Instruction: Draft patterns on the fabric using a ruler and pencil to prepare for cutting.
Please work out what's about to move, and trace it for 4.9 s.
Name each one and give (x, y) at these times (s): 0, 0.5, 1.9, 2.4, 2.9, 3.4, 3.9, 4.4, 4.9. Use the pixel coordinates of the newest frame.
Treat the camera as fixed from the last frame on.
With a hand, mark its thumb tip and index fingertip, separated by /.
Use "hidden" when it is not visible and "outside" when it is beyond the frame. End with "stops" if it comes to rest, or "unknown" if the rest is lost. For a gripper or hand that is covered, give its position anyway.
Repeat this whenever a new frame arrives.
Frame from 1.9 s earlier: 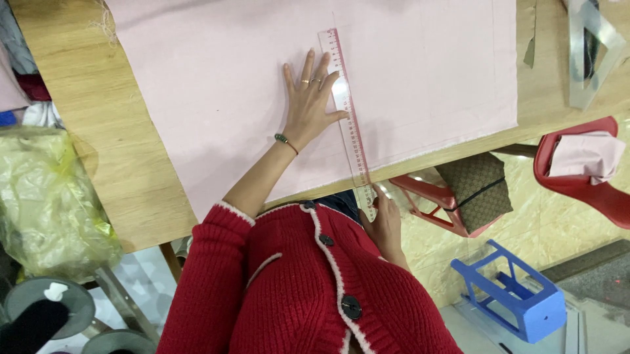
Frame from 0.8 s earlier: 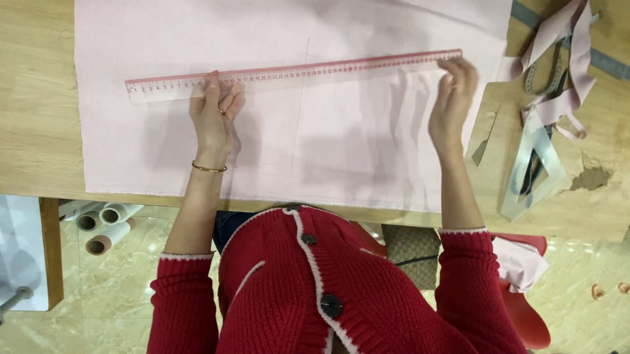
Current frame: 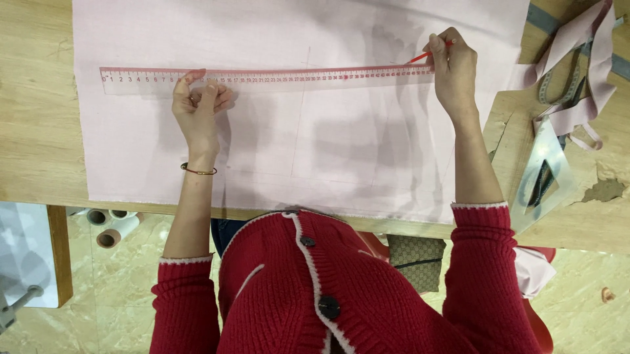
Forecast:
long clear ruler with red edge: (274, 81) (268, 77) (354, 206) (389, 224) (432, 219) (437, 210) (441, 206) (439, 205) (436, 207)
red pencil: (427, 54) (418, 51) (414, 246) (406, 282) (418, 269) (431, 255) (443, 242) (472, 188) (509, 121)
left hand: (212, 82)/(205, 77) (210, 75)/(202, 69) (330, 171)/(330, 159) (390, 183)/(390, 146) (448, 181)/(454, 144) (447, 178)/(452, 139) (451, 175)/(460, 138) (446, 172)/(459, 140) (446, 174)/(455, 140)
right hand: (433, 32)/(428, 54) (419, 32)/(421, 50) (380, 229)/(382, 218) (391, 260)/(387, 256) (429, 249)/(431, 244) (430, 243)/(435, 244) (432, 237)/(436, 237) (484, 235)/(474, 228) (525, 117)/(509, 114)

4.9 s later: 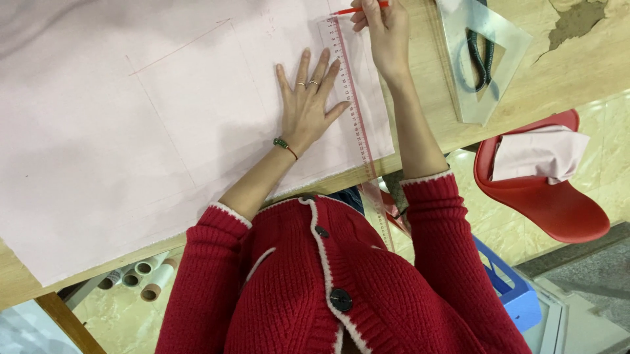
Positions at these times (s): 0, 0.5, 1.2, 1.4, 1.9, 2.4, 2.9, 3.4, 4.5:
long clear ruler with red edge: (358, 143) (359, 139) (388, 198) (389, 198) (391, 192) (391, 192) (392, 190) (390, 185) (387, 165)
red pencil: (360, 9) (402, 50) (451, 99) (442, 99) (428, 96) (415, 90) (400, 81) (429, 77) hidden
left hand: (350, 102)/(337, 61) (353, 101)/(338, 60) (385, 178)/(382, 126) (384, 177)/(379, 128) (384, 170)/(375, 125) (382, 169)/(373, 127) (384, 168)/(375, 126) (383, 156)/(366, 105) (369, 111)/(350, 64)

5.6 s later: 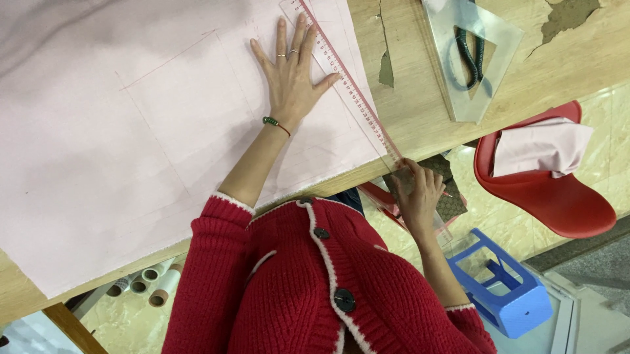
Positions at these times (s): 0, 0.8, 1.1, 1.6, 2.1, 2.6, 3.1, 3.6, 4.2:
long clear ruler with red edge: (366, 123) (369, 123) (366, 121) (365, 120) (365, 119) (365, 117) (361, 117) (364, 116) (351, 152)
red pencil: (433, 190) (424, 155) (420, 138) (400, 90) (394, 90) (375, 79) outside hidden hidden
left hand: (340, 75)/(314, 23) (345, 76)/(313, 26) (341, 77)/(316, 40) (349, 90)/(316, 39) (347, 90)/(314, 38) (346, 89)/(314, 40) (348, 91)/(312, 42) (351, 90)/(315, 36) (346, 122)/(324, 66)
right hand: (391, 177)/(405, 160) (418, 153)/(412, 140) (426, 135)/(414, 116) (401, 94)/(398, 89) (402, 83)/(389, 88) (378, 63)/(375, 78) outside (443, 144)/(433, 153) (384, 214)/(381, 220)

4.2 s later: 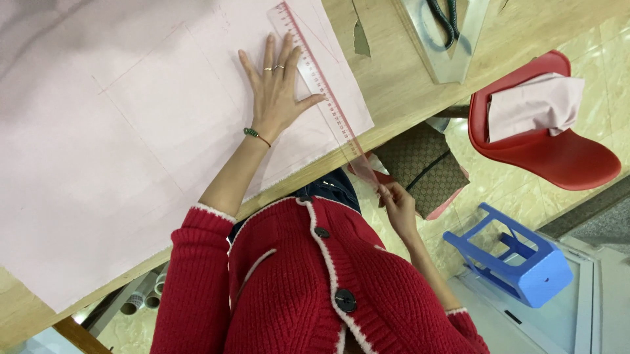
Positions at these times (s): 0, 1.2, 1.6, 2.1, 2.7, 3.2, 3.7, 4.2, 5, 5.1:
long clear ruler with red edge: (339, 128) (337, 132) (338, 135) (337, 135) (334, 140) (335, 137) (335, 136) stops
red pencil: hidden hidden hidden hidden hidden hidden (366, 156) (366, 152) (333, 80) (327, 65)
left hand: (328, 97)/(297, 43) (319, 93)/(299, 54) (318, 93)/(300, 59) (318, 93)/(301, 59) (317, 92)/(299, 56) stops
right hand: (381, 187)/(379, 194) (356, 157)/(360, 148) (361, 166)/(366, 156) (360, 161)/(364, 153) (354, 163)/(358, 155) (354, 160)/(358, 151) (355, 158)/(360, 150) (355, 154)/(361, 146) (391, 137)/(385, 130) (403, 108)/(384, 99)

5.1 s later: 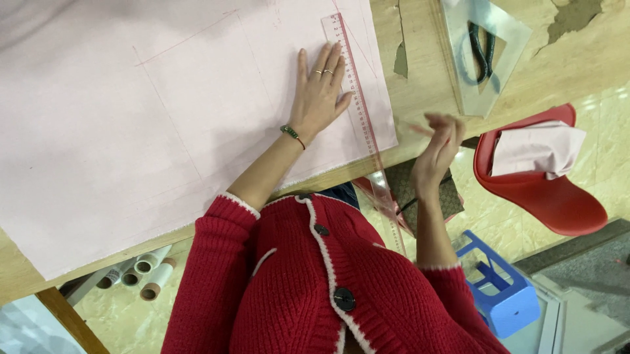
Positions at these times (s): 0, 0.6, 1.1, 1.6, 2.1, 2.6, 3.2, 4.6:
long clear ruler with red edge: (364, 138) (366, 137) (367, 136) (330, 160) (291, 172) (291, 175) (289, 180) (298, 152)
red pencil: (375, 73) outside hidden hidden hidden hidden (292, 136) (368, 189)
left hand: (355, 91)/(343, 55) (353, 95)/(342, 61) (355, 96)/(343, 59) (319, 114)/(304, 73) (270, 124)/(258, 94) (270, 127)/(259, 94) (273, 129)/(261, 97) (303, 159)/(303, 133)
right hand: (444, 128)/(425, 117) outside (406, 74)/(399, 85) (351, 201)/(348, 204) (318, 212)/(316, 213) (316, 213)/(315, 213) (310, 125)/(298, 118) (329, 198)/(329, 179)

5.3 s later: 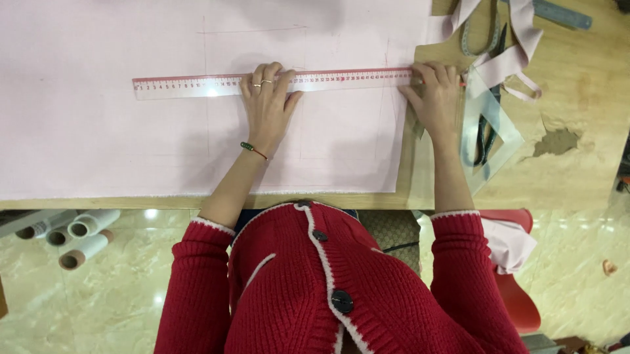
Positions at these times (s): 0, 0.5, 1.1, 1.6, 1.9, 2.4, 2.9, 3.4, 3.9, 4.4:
long clear ruler with red edge: (303, 81) (301, 80) (301, 80) (300, 78) (301, 79) (297, 78) (301, 83) (296, 139) (293, 140) (283, 135)
red pencil: (459, 82) (459, 81) (387, 67) (324, 59) (323, 55) (436, 60) (473, 108) (506, 151) (529, 143) hidden
clear triangular set square: (488, 133) (488, 133) (488, 133) (488, 133) (488, 133) (488, 133) (488, 133) (497, 129) (525, 124) hidden
black-handled scissors: (490, 110) (490, 110) (490, 110) (490, 110) (490, 110) (490, 110) (490, 110) (498, 97) (499, 99) hidden
left hand: (300, 90)/(294, 74) (297, 85)/(294, 77) (317, 99)/(311, 86) (353, 119)/(340, 82) (354, 119)/(338, 89) (356, 117)/(345, 77) (335, 94)/(318, 73) (334, 143)/(324, 133) (316, 148)/(310, 134) (270, 173)/(254, 161)
right hand: (400, 85)/(415, 65) (405, 80)/(419, 63) (408, 44)/(383, 47) (331, 41)/(326, 58) (328, 40)/(322, 55) (451, 52)/(444, 64) (444, 86)/(437, 85) (454, 131)/(488, 106) (491, 116)/(508, 101) outside

